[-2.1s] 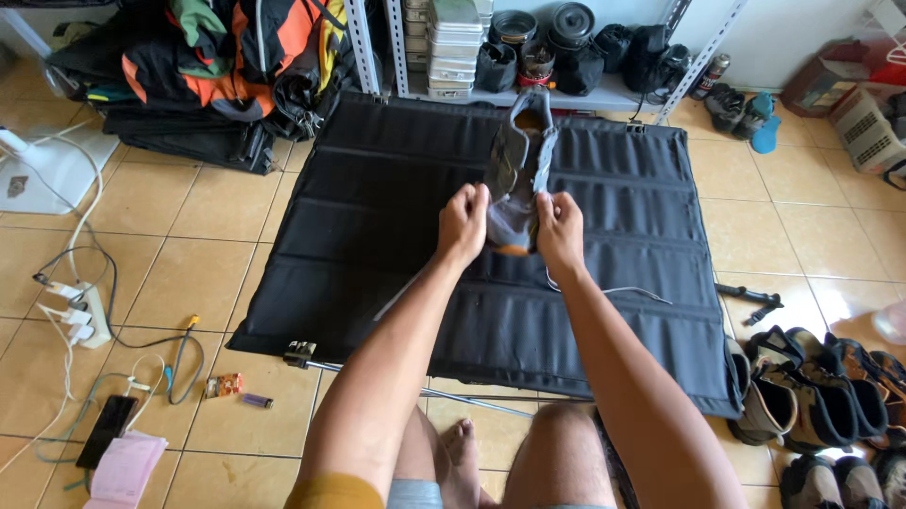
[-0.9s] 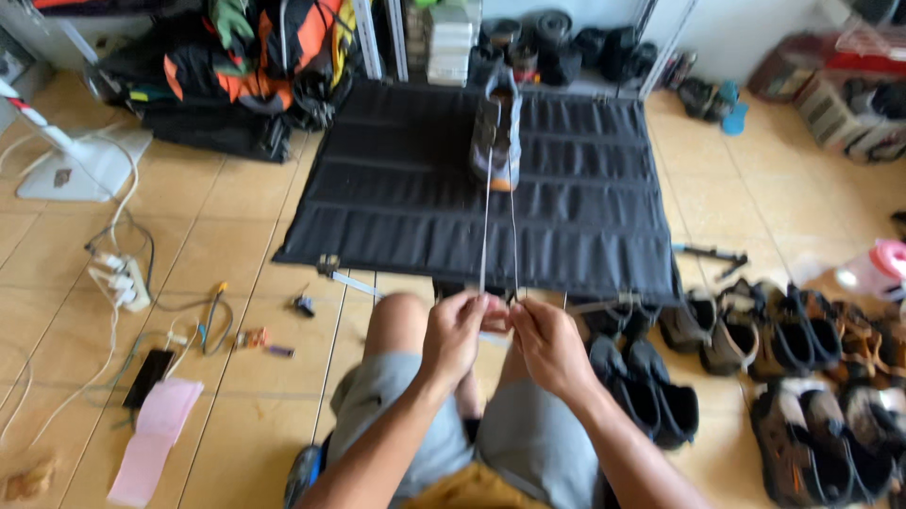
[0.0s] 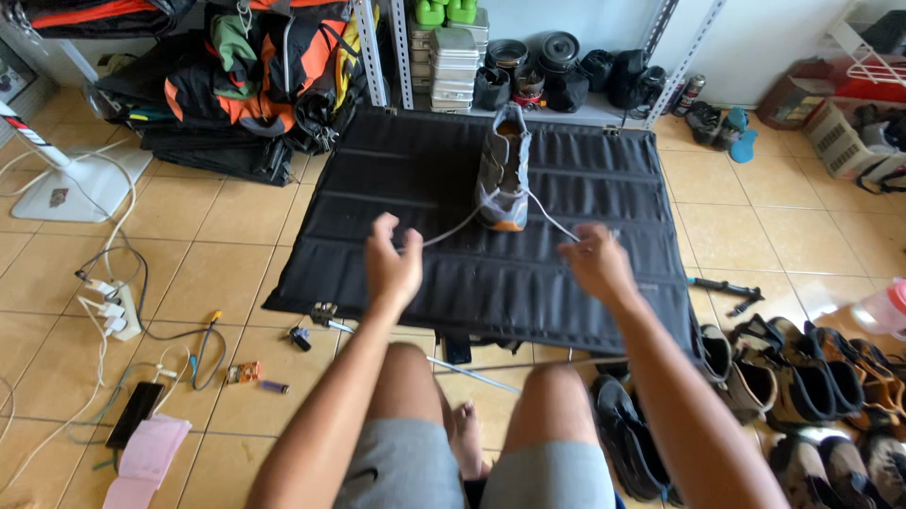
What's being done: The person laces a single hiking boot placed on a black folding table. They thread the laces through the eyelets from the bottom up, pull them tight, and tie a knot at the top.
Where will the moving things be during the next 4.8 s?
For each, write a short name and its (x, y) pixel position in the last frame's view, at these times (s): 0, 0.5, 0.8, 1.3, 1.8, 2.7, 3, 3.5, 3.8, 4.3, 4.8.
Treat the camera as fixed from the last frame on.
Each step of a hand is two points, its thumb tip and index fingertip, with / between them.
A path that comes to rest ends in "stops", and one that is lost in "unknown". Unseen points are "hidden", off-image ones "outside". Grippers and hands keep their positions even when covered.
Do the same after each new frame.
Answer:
gray hiking boot with orange toe: (504, 170) (505, 177) (509, 228) (505, 248) (507, 245) (505, 245) (504, 247) stops
light gray shoelace: (504, 197) (507, 200) (513, 252) (530, 272) (538, 282) (555, 273) (544, 276) (531, 290) (511, 294) (491, 290) (484, 284)
left hand: (411, 228)/(395, 216) (487, 226)/(477, 215) (495, 287)/(483, 276) (518, 318)/(499, 266) (526, 327)/(503, 266) (525, 324)/(503, 273) (525, 333)/(503, 272) (522, 323)/(500, 281) (493, 300)/(489, 303) (480, 290)/(483, 294) (464, 274)/(464, 282)
right hand: (559, 247)/(577, 234) (511, 216)/(516, 227) (526, 277)/(528, 286) (552, 282)/(559, 280) (519, 296)/(529, 303) (522, 303)/(537, 299) (525, 298)/(534, 303) (527, 301)/(533, 302) (538, 297)/(533, 302) (498, 319)/(541, 280) (500, 318)/(512, 287)

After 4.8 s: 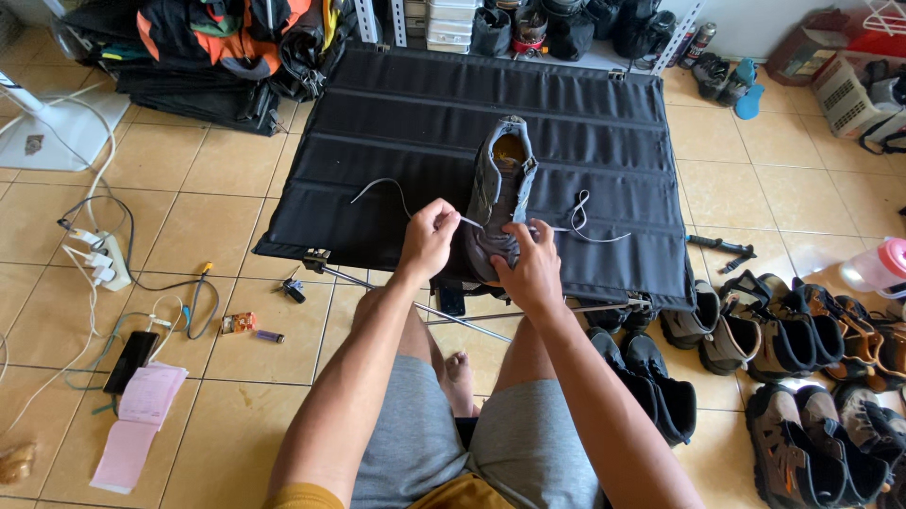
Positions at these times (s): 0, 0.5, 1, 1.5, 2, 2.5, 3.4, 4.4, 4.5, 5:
gray hiking boot with orange toe: (501, 195) (501, 194) (500, 195) (499, 191) (498, 198) (500, 194) (516, 159) (493, 119) stops
light gray shoelace: (478, 226) (472, 219) (462, 214) (452, 211) (499, 231) (496, 218) (495, 177) (470, 187) (474, 214) (501, 285)
left hand: (458, 216)/(458, 224) (451, 199)/(451, 209) (400, 171)/(404, 179) (375, 175)/(379, 184) (475, 223)/(471, 224) (458, 210)/(454, 228) (475, 170)/(485, 151) (459, 260)/(470, 281) (466, 303)/(479, 313) (504, 407)/(514, 409)
right hand: (494, 261)/(506, 230) (490, 261)/(495, 234) (493, 261)/(505, 234) (495, 258)/(506, 223) (524, 223)/(524, 223) (545, 222)/(534, 224) (520, 192)/(513, 196) (521, 259)/(514, 277) (520, 302)/(513, 318) (509, 435)/(503, 444)

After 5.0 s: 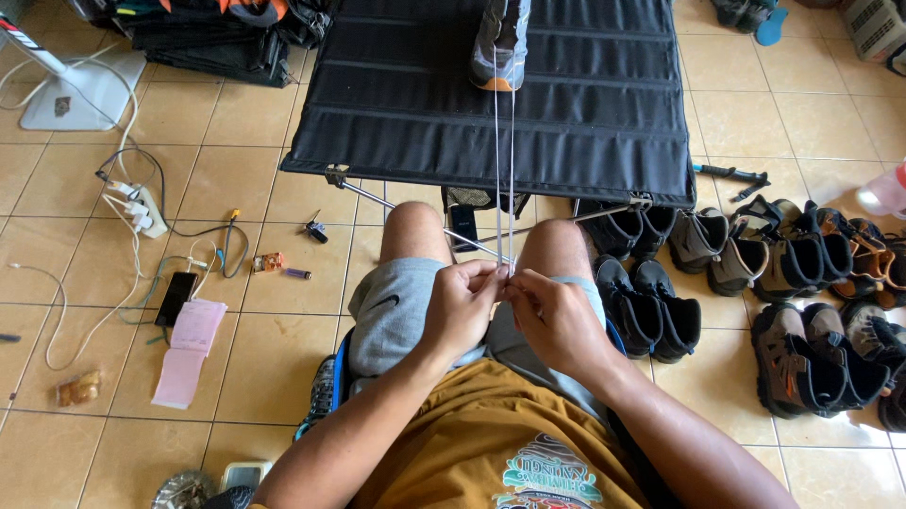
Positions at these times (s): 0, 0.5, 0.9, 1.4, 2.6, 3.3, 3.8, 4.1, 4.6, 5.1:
gray hiking boot with orange toe: (501, 38) (501, 38) (501, 38) (501, 38) (485, 90) (489, 84) (489, 84) (490, 87) (493, 95) (492, 84)
light gray shoelace: (504, 163) (504, 175) (505, 180) (493, 146) (479, 131) (472, 94) (489, 115) (496, 114) (496, 126) (499, 101)
left hand: (509, 270)/(519, 273) (510, 284)/(524, 290) (507, 281)/(517, 288) (480, 233)/(486, 237) (477, 170)/(483, 176) (216, 21)/(233, 32) (472, 122)/(464, 106) (471, 112)/(470, 122) (464, 120)/(469, 130) (449, 110)/(472, 97)
right hand: (514, 294)/(509, 302) (513, 302)/(505, 309) (508, 308)/(501, 308) (539, 169)/(535, 176) (504, 150)/(514, 141) (649, 40)/(651, 50) (511, 117)/(517, 117) (524, 114)/(515, 116) (537, 121)/(526, 119) (458, 161)/(458, 134)

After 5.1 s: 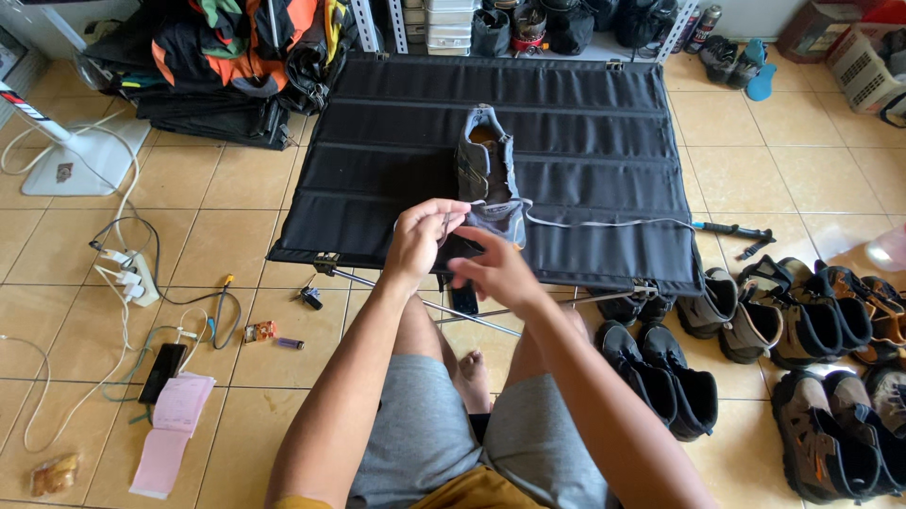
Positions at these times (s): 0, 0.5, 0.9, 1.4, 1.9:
light gray shoelace: (495, 204) (476, 214) (492, 184) (473, 211) (491, 206)
left hand: (443, 214)/(467, 199) (433, 233)/(434, 235) (427, 187)/(431, 186) (392, 204)/(393, 212) (447, 218)/(454, 213)
right hand: (454, 265)/(454, 233) (558, 230)/(560, 232) (668, 177)/(660, 178) (577, 194)/(566, 183) (536, 201)/(536, 191)

